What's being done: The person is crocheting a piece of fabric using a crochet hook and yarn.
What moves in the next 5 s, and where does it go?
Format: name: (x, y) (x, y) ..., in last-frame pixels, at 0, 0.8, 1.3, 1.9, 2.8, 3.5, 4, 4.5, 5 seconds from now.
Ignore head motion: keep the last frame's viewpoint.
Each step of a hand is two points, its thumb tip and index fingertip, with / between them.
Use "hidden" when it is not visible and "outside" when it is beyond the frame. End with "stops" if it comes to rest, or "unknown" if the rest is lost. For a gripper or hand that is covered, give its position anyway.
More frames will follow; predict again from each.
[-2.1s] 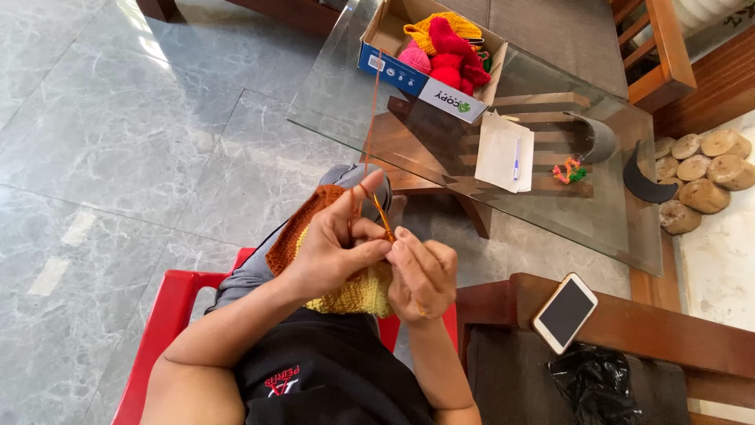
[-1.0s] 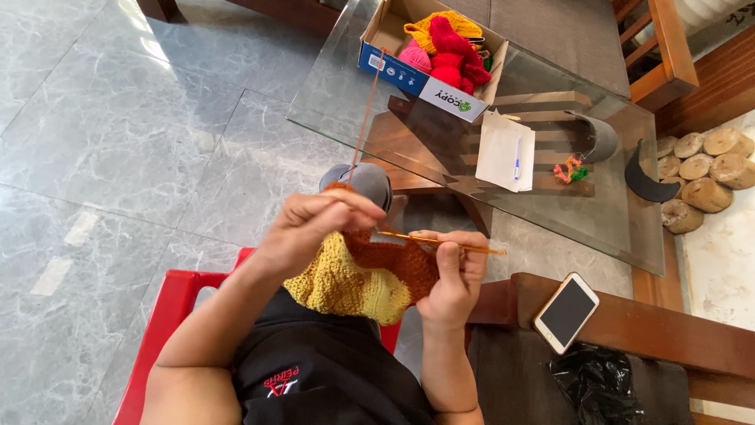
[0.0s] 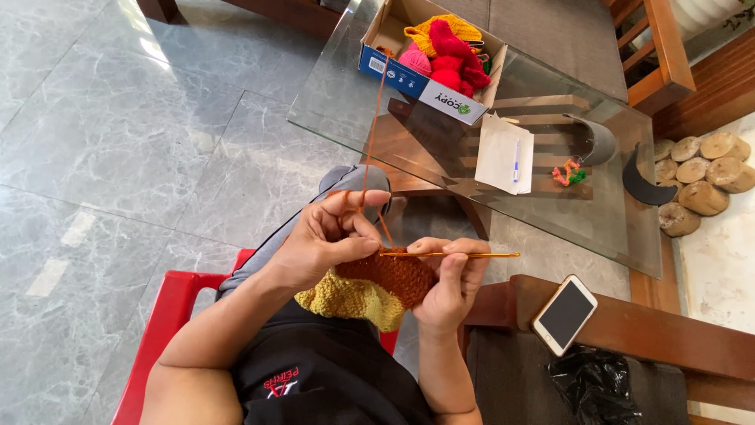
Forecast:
orange metal crochet hook: (449, 254) (399, 256) (444, 274) (439, 264) (410, 275) (438, 277) (424, 287) (445, 275) (440, 253)
yellow and rust crocheted fabric: (363, 279) (350, 264) (352, 273) (361, 273) (345, 268) (351, 279) (351, 279) (354, 281) (354, 274)
left hand: (377, 249)/(384, 194) (380, 246)/(371, 177) (375, 242)/(374, 203) (354, 212)/(348, 230) (396, 269)/(369, 166) (391, 258)/(378, 174) (370, 264)/(386, 182) (367, 255)/(388, 195) (393, 271)/(389, 199)
right hand: (464, 256)/(453, 253) (392, 259)/(394, 262) (446, 272)/(454, 280) (454, 258)/(454, 258) (402, 279)/(410, 281) (435, 275)/(440, 276) (423, 294)/(424, 289) (454, 279)/(459, 273) (445, 255)/(447, 256)

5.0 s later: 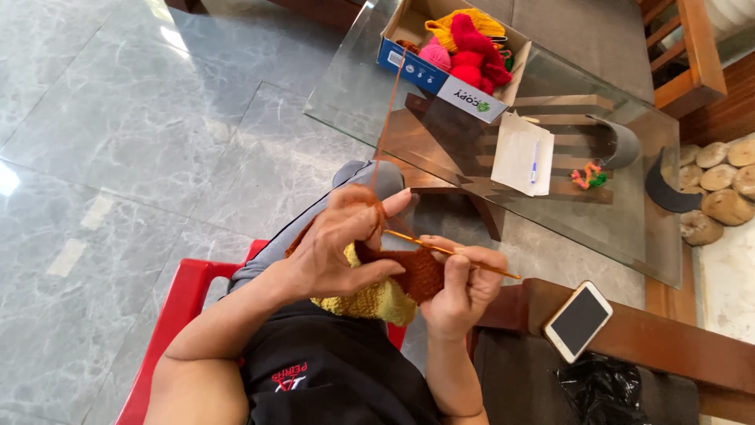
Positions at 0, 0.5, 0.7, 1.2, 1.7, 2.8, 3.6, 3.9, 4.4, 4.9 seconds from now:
orange metal crochet hook: (453, 254) (446, 262) (439, 245) (456, 249) (456, 267) (433, 255) (448, 276) (460, 262) (430, 264) (456, 258)
left hand: (405, 270)/(404, 198) (399, 263)/(406, 185) (390, 258)/(400, 185) (384, 250)/(391, 183) (388, 239)/(389, 188) (401, 250)/(402, 195) (385, 251)/(390, 175) (395, 245)/(397, 178) (389, 249)/(394, 171) (391, 247)/(399, 183)
right hand: (458, 256)/(460, 257) (448, 267)/(455, 269) (456, 247)/(450, 243) (476, 252)/(467, 251) (467, 268)/(466, 272) (435, 257)/(443, 261) (450, 283)/(454, 280) (470, 267)/(474, 266) (426, 269)/(436, 267) (463, 262)/(468, 260)

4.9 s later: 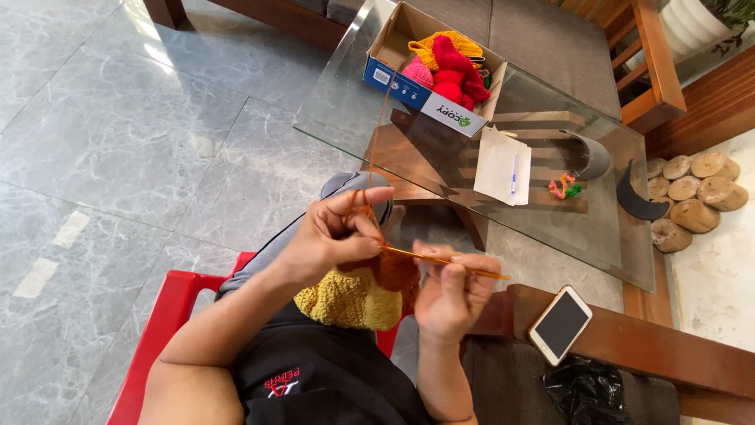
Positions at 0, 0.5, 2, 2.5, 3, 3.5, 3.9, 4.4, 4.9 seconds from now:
orange metal crochet hook: (444, 262) (436, 249) (444, 246) (435, 250) (447, 260) (410, 264) (434, 264) (430, 257) (409, 270)
yellow and rust crocheted fabric: (356, 281) (354, 276) (362, 281) (361, 280) (363, 282) (350, 277) (357, 278) (359, 282) (345, 268)
left hand: (381, 253)/(389, 191) (400, 256)/(389, 185) (394, 261)/(394, 187) (390, 256)/(396, 199) (381, 247)/(384, 200) (381, 255)/(382, 197) (389, 262)/(391, 223) (360, 236)/(387, 220) (393, 260)/(373, 178)
right hand: (451, 266)/(455, 265) (442, 253)/(446, 253) (456, 249)/(451, 248) (452, 258)/(453, 258) (459, 259)/(455, 262) (406, 266)/(403, 273) (438, 266)/(442, 267) (448, 253)/(445, 252) (399, 270)/(404, 274)

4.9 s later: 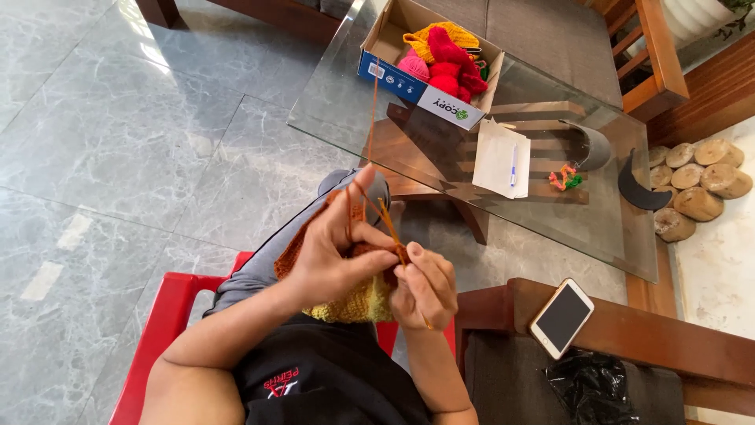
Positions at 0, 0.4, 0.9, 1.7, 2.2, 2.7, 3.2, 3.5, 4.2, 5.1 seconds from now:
orange metal crochet hook: (407, 267) (445, 272) (409, 265) (468, 261) (460, 251) (444, 251) (418, 247) (439, 255) (492, 274) (451, 265)
yellow and rust crocheted fabric: (342, 267) (352, 279) (342, 268) (360, 279) (359, 275) (357, 275) (345, 272) (344, 272) (360, 272) (358, 272)
left hand: (390, 257)/(369, 174) (372, 245)/(374, 185) (398, 264)/(386, 184) (383, 251)/(384, 187) (382, 238)/(393, 227) (389, 243)/(391, 221) (385, 244)/(393, 226) (391, 243)/(399, 221) (384, 238)/(386, 222) (387, 242)/(390, 223)
right hand: (397, 267)/(402, 271) (454, 275)/(454, 275) (403, 269)/(406, 271) (483, 266)/(482, 262) (470, 254)/(467, 250) (439, 244)/(432, 240) (404, 239)/(395, 234) (407, 243)/(398, 241) (503, 283)/(459, 254) (442, 259)/(419, 251)

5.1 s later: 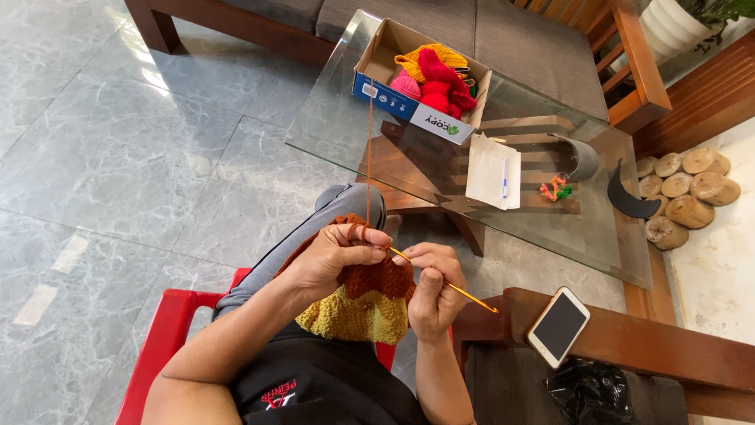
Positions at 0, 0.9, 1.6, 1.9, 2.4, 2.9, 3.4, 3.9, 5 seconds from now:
orange metal crochet hook: (442, 280) (431, 266) (410, 274) (418, 258) (431, 262) (396, 291) (424, 295) (416, 272) (401, 283)
yellow and rust crocheted fabric: (353, 289) (350, 283) (343, 288) (346, 290) (349, 295) (335, 288) (340, 289) (336, 284) (340, 296)
left hand: (381, 258)/(384, 240) (345, 209)/(349, 187) (374, 262)/(336, 174) (381, 281)/(362, 188) (371, 270)/(373, 203) (367, 248)/(362, 198) (370, 258)/(370, 214) (382, 260)/(380, 216) (380, 285)/(369, 187)
right hand: (433, 275)/(411, 267) (427, 262)/(411, 253) (389, 258)/(388, 249) (419, 258)/(410, 246) (429, 258)/(411, 260) (375, 272)/(377, 265) (406, 284)/(402, 274) (396, 266)/(398, 260) (389, 284)/(386, 279)

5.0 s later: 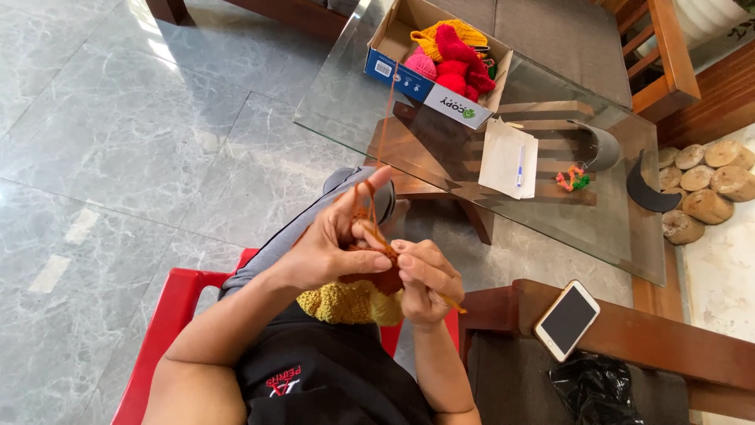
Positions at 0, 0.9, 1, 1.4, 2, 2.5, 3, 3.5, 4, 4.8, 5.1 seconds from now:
orange metal crochet hook: (415, 268) (421, 268) (431, 279) (446, 273) (424, 252) (441, 241) (447, 244) (452, 263) (435, 283) (439, 266) (438, 262)
left hand: (393, 270)/(385, 168) (390, 268)/(397, 189) (379, 264)/(397, 194) (377, 260)/(395, 207) (402, 246)/(391, 186) (390, 250)/(395, 185) (384, 253)/(397, 203) (382, 239)/(391, 202) (380, 249)/(390, 211) (377, 217)/(361, 218) (342, 235)/(389, 230)
right hand: (403, 269)/(399, 263) (414, 268)/(412, 260) (426, 281)/(419, 269) (451, 277)/(441, 272) (417, 251)/(411, 243) (446, 238)/(434, 237) (464, 244)/(449, 241) (456, 263)/(443, 259) (430, 291)/(421, 278) (450, 259)/(440, 265) (455, 254)/(441, 258)

